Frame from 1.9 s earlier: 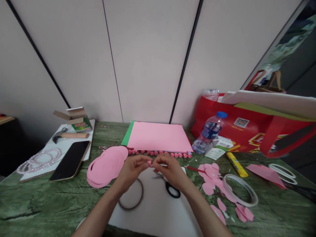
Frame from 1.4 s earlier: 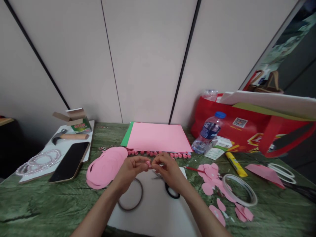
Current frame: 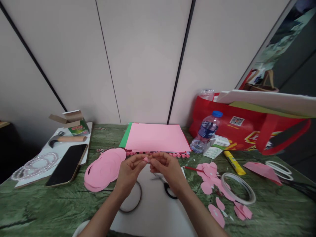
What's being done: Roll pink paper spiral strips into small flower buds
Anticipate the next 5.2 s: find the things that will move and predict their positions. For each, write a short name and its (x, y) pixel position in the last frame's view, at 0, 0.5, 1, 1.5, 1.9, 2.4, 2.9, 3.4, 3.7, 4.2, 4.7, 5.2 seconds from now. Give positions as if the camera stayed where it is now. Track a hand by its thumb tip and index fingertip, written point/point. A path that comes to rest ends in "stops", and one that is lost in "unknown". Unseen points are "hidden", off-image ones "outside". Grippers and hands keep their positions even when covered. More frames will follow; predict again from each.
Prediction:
left hand: (149, 161)/(149, 156) (148, 162)/(149, 159) (148, 164)/(150, 161) (148, 164)/(150, 161) (148, 163)/(149, 160) (143, 159)/(144, 155) (146, 164)/(148, 161) (146, 163)/(147, 161) (147, 165)/(149, 162) (149, 167)/(151, 165) (147, 166)/(149, 164) (145, 164)/(147, 162)
right hand: (151, 159)/(152, 158) (151, 161)/(152, 161) (150, 161)/(147, 161) (150, 162)/(146, 161) (151, 162)/(147, 163) (170, 151)/(171, 151) (154, 165)/(148, 164) (153, 167)/(147, 166) (153, 165)/(149, 167) (154, 164)/(151, 168) (152, 166)/(148, 166) (153, 166)/(148, 169)

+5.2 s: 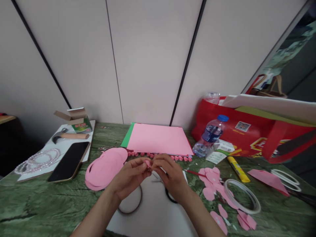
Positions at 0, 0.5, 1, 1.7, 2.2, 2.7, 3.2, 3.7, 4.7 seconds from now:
left hand: (148, 165)/(150, 163) (147, 162)/(148, 163) (150, 165)/(153, 163) (151, 165)/(153, 164) (151, 166)/(153, 162) (152, 165)/(152, 164) (152, 166)/(153, 164) (155, 170)/(157, 166) (154, 166)/(155, 164)
right hand: (156, 167)/(151, 170) (157, 167)/(152, 171) (156, 166)/(153, 169) (154, 167)/(150, 166) (150, 169)/(147, 166) (152, 166)/(148, 163) (151, 167)/(149, 164) (153, 166)/(152, 166) (157, 165)/(154, 167)

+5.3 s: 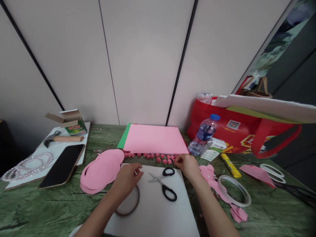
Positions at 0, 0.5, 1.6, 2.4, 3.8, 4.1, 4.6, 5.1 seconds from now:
black-handled scissors: (163, 182) (163, 182) hidden hidden (194, 189) stops
pink paper spiral strip: hidden hidden (100, 169) (100, 164) (149, 161) (152, 163) (153, 165) (146, 167)
left hand: (141, 172)/(143, 170) (132, 169)/(135, 168) (97, 173)/(100, 164) (105, 158)/(98, 160) (144, 165)/(146, 159) (144, 160)/(143, 151) (149, 165)/(150, 163) (140, 159)/(141, 156)
right hand: (177, 163)/(175, 163) (184, 165)/(181, 164) unknown

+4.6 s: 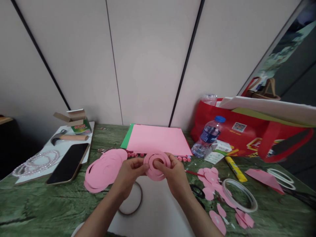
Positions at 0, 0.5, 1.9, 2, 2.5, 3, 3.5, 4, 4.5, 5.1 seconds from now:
pink paper spiral strip: (157, 165) (149, 167) (147, 182) (147, 182) (149, 182) (150, 176) (151, 179) stops
left hand: (152, 165)/(154, 163) (144, 158)/(145, 155) (151, 162)/(148, 165) (151, 161)/(148, 165) (152, 163)/(148, 167) (150, 161)/(148, 166) stops
right hand: (155, 162)/(158, 157) (155, 162)/(154, 159) (153, 170)/(151, 165) (152, 170)/(151, 165) (152, 165)/(151, 166) (158, 159)/(154, 157) (157, 162)/(154, 160) (158, 161)/(153, 160) (156, 162)/(154, 161) (157, 164)/(156, 156)

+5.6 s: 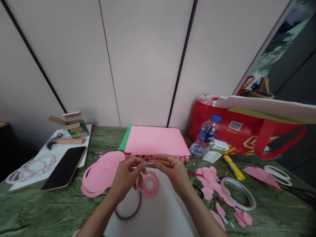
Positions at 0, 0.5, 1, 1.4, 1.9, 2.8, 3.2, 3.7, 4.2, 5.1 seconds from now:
pink paper spiral strip: (149, 182) (149, 182) (149, 183) (149, 184) (150, 185) (150, 189) (150, 191) (151, 194) (150, 185) (159, 185)
left hand: (147, 162)/(145, 168) (148, 162)/(145, 169) (151, 166)/(148, 172) (152, 167)/(151, 174) (152, 168)/(153, 173) (152, 175)/(157, 178) (155, 182)/(161, 183) (158, 183)/(162, 190) (150, 168)/(152, 169) (153, 170)/(156, 177)
right hand: (155, 163)/(154, 157) (155, 164)/(155, 157) (155, 166)/(157, 157) (153, 169)/(157, 158) (151, 172)/(156, 160) (150, 180)/(153, 163) (149, 185)/(150, 168) (147, 196)/(146, 165) (151, 167)/(146, 164) (160, 162)/(156, 160)

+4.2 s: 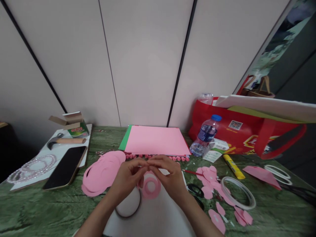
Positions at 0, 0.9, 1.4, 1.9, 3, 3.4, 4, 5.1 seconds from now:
pink paper spiral strip: (151, 184) (159, 184) (158, 184) (154, 185) (153, 185) (153, 185) (153, 185) (153, 175)
left hand: (150, 167)/(152, 168) (153, 169)/(156, 177) (151, 165)/(154, 174) (151, 167)/(153, 171) (147, 164)/(150, 170) stops
right hand: (151, 167)/(147, 163) (160, 162)/(156, 159) (157, 160)/(157, 153) (154, 164)/(158, 162) (158, 163)/(157, 161) (156, 163)/(158, 163) (159, 160)/(158, 157) (160, 158)/(158, 156)

